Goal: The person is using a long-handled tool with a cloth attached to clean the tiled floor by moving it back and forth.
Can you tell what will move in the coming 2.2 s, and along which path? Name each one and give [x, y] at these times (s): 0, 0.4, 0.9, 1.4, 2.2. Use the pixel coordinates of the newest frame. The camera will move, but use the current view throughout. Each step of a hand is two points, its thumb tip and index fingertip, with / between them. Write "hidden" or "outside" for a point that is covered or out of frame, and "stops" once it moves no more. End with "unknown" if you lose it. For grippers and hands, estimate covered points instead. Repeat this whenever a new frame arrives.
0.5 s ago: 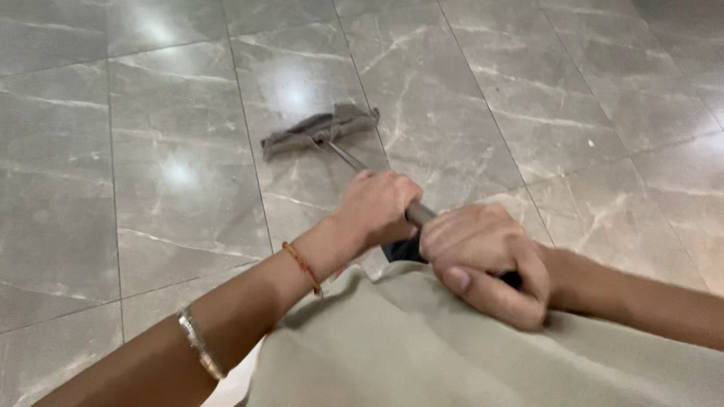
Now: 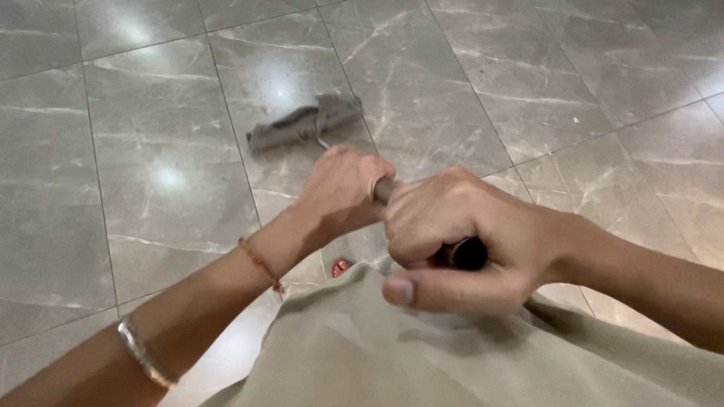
long-handled floor wiper with gray cloth: [322, 142] [343, 144] [424, 254] [503, 386] [446, 358]
left hand: [382, 202]/[374, 191] [388, 195]/[390, 182] [447, 266]/[446, 260] [538, 347]/[517, 343] [463, 354]/[467, 337]
right hand: [410, 262]/[470, 261] [397, 270]/[436, 271] [549, 392]/[594, 388] outside outside

